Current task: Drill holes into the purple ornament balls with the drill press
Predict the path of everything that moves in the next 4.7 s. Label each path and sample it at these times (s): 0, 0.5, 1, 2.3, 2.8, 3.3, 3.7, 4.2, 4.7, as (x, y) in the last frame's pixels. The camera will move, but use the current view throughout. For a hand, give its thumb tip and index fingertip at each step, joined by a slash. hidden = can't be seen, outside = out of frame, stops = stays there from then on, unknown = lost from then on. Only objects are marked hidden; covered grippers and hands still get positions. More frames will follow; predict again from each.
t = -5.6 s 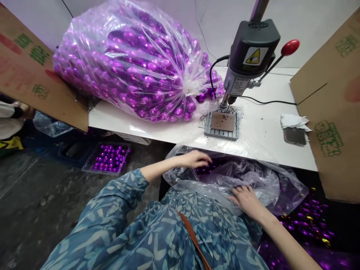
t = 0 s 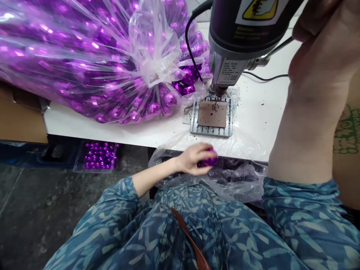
drill press lever with red knob: hidden hidden (287, 45) hidden hidden (288, 45) (304, 50) (275, 68) (268, 69)
purple ornament ball: hidden hidden (195, 87) (204, 104) (211, 107) (214, 111) stops
left hand: (210, 161)/(217, 155) (195, 97)/(199, 91) (195, 87)/(195, 76) (206, 106)/(199, 98) (214, 114)/(208, 101) (217, 118)/(213, 103) stops

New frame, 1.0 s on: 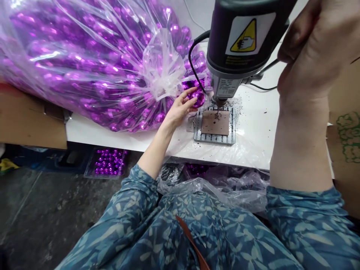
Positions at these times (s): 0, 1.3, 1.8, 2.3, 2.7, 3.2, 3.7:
drill press lever with red knob: (273, 65) hidden hidden (273, 67) (285, 70) (264, 84) (261, 84)
purple ornament ball: (197, 98) (206, 113) (213, 116) (216, 119) stops
left hand: (197, 99)/(197, 89) (208, 116)/(201, 108) (216, 122)/(210, 111) (219, 127)/(215, 112) stops

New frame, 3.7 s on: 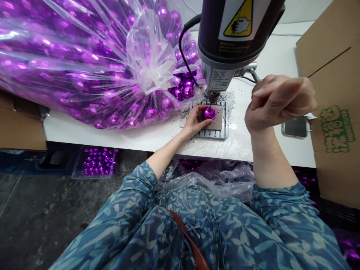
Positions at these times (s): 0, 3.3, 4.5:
purple ornament ball: (188, 92) (210, 114) (210, 113)

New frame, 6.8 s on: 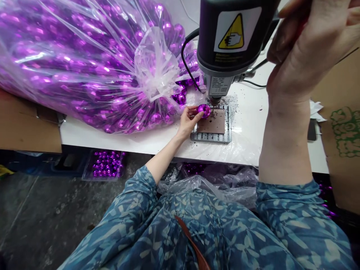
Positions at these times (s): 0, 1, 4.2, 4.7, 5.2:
drill press lever with red knob: (263, 63) (257, 76) hidden hidden (255, 77)
purple ornament ball: (204, 112) (212, 117) hidden hidden hidden
purple ornament ball: hidden hidden (204, 112) (212, 117) (212, 117)
left hand: (204, 110)/(197, 108) (215, 125)/(210, 113) (203, 110)/(201, 106) (214, 125)/(210, 110) (214, 125)/(211, 111)

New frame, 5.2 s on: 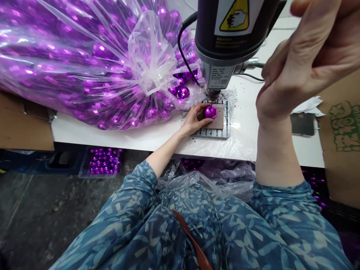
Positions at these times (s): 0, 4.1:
purple ornament ball: (183, 93) (211, 112)

